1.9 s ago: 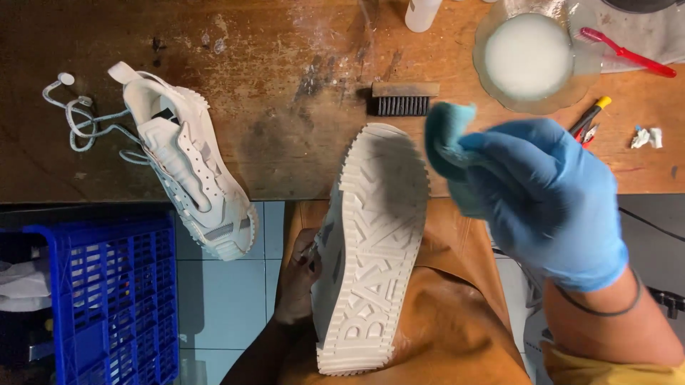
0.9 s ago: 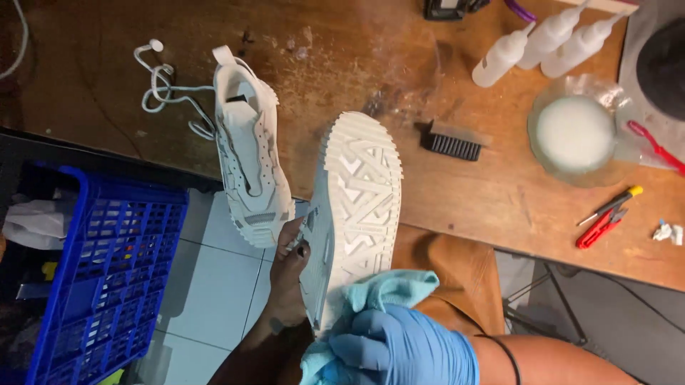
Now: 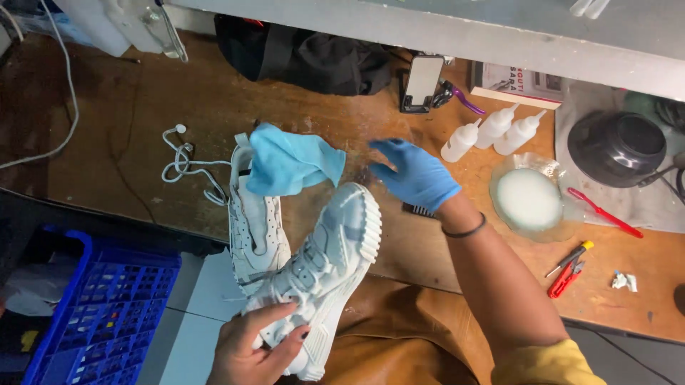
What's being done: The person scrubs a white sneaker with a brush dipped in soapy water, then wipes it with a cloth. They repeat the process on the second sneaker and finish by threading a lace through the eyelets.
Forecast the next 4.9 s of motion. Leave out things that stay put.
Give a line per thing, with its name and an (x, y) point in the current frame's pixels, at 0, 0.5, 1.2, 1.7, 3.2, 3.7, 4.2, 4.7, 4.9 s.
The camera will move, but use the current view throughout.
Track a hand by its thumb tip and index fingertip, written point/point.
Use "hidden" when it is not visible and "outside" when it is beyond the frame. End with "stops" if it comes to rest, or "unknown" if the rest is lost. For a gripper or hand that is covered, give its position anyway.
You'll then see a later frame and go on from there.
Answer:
white laced sneaker: (321, 278) (370, 219) (402, 242) stops
small white lace lock: hidden hidden hidden hidden (326, 227) (365, 227) (486, 310) (486, 305) (473, 294)
white shoelace with round end cap: (184, 163) (184, 163) (184, 163) (184, 163) (162, 176) (162, 161) (196, 159) stops
white shoelace: (303, 269) (370, 199) (408, 247) (400, 240) hidden hidden (412, 235) (413, 234) (421, 235)
left hand: (304, 330)/(290, 303) (374, 246)/(372, 222) (365, 213)/(411, 216) (365, 219)/(370, 212) (309, 226)/(311, 226) (231, 184)/(248, 185) (228, 142)/(212, 117) (458, 265)/(458, 269) (467, 262)/(456, 273)
right hand: (373, 169)/(369, 142) (440, 201)/(442, 170) (446, 298)/(450, 278) (414, 197)/(414, 195) (330, 241)/(319, 221) (364, 232)/(358, 234) (485, 304)/(472, 303) (484, 303)/(477, 303) (470, 292)/(469, 295)

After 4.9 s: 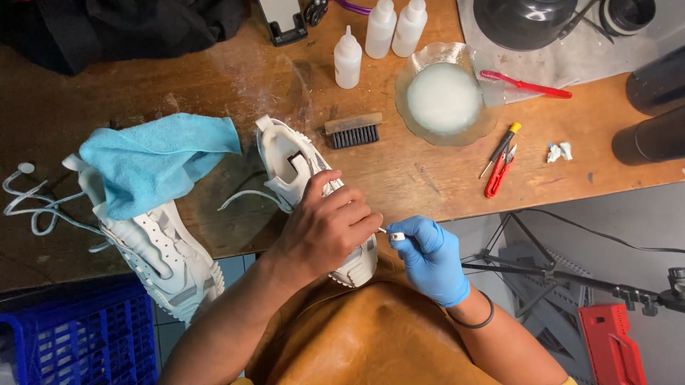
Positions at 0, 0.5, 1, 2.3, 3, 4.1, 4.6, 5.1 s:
small white lace lock: (397, 236) (383, 228) (381, 225) (370, 227) (370, 223) (360, 225) (353, 214) (355, 210)
white shoelace: (308, 205) (306, 209) (310, 208) (308, 209) (305, 211) (306, 209) (326, 215) (330, 212)
left hand: (371, 212)/(365, 227) (369, 215)/(368, 220) (366, 217)/(365, 217) (355, 215)/(361, 231) (368, 236)/(365, 217) (358, 220)/(355, 225) (355, 219)/(353, 215) (354, 216)/(350, 210)
right hand: (393, 236)/(394, 238) (380, 228)/(384, 228) (375, 227)/(385, 229) (365, 229)/(371, 230) (367, 229)/(366, 220) (366, 226)/(374, 244) (371, 220)/(361, 215) (379, 214)/(381, 213)

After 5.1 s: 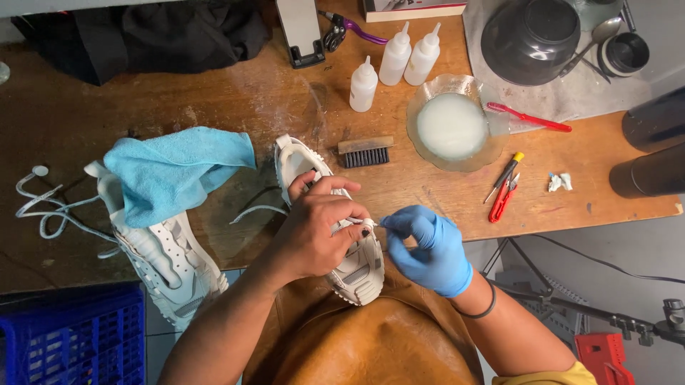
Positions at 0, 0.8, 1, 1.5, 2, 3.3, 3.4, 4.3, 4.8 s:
small white lace lock: (368, 224) (365, 216) (370, 222) (369, 221) (363, 218) hidden hidden (337, 241) (340, 241)
white shoelace: (345, 225) (327, 227) (325, 227) (330, 228) (335, 229) (327, 228) stops
left hand: (367, 229)/(363, 224) (265, 219)/(244, 182) (256, 232)/(259, 212) (320, 237)/(321, 228) (339, 225)/(340, 222) (326, 243)/(324, 242) (326, 243)/(322, 238) (317, 238)/(320, 235) (316, 233)/(319, 241)
right hand: (391, 228)/(393, 228) (367, 219)/(365, 211) (377, 220)/(374, 211) (367, 228)/(364, 213) (363, 220)/(359, 209) (349, 234)/(334, 236) (350, 235)/(336, 237) (337, 245)/(335, 233) (343, 233)/(340, 230)

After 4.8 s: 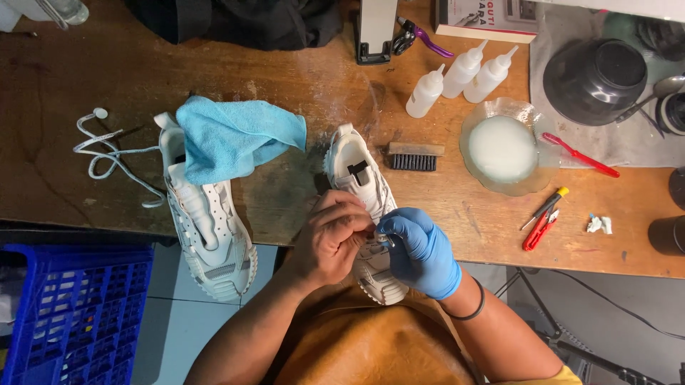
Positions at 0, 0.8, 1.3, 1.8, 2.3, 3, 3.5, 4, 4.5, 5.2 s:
white shoelace: (377, 220) (376, 214) (360, 215) (358, 209) (351, 215) (348, 221) (349, 222) (353, 216) (367, 223) (367, 232)
left hand: (369, 224)/(370, 232) (373, 219)/(373, 222) (351, 235)/(349, 242) (346, 233)/(343, 238) (343, 242)/(343, 248) (335, 248)/(331, 257) (346, 248)/(337, 246) (349, 233)/(346, 239) (349, 211)/(345, 236) (350, 235)/(354, 228)
right hand: (386, 230)/(384, 228) (391, 226)/(391, 223) (363, 243)/(355, 232) (363, 231)/(359, 219) (357, 232)/(352, 228) (350, 237)/(348, 232) (357, 233)/(351, 227) (358, 215)/(354, 217) (362, 201)/(359, 198) (380, 237)/(382, 234)

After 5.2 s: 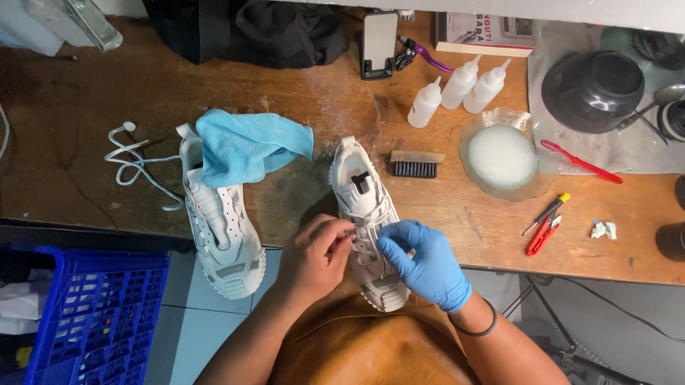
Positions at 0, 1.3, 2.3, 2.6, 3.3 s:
left hand: (350, 235)/(354, 228) (367, 229)/(366, 228) (368, 234)/(391, 218) (369, 231)/(389, 220) (372, 225)/(370, 227)
right hand: (380, 238)/(382, 236) (370, 253)/(372, 264) (376, 258)/(380, 271) (374, 260)/(380, 274) (370, 268)/(376, 273)

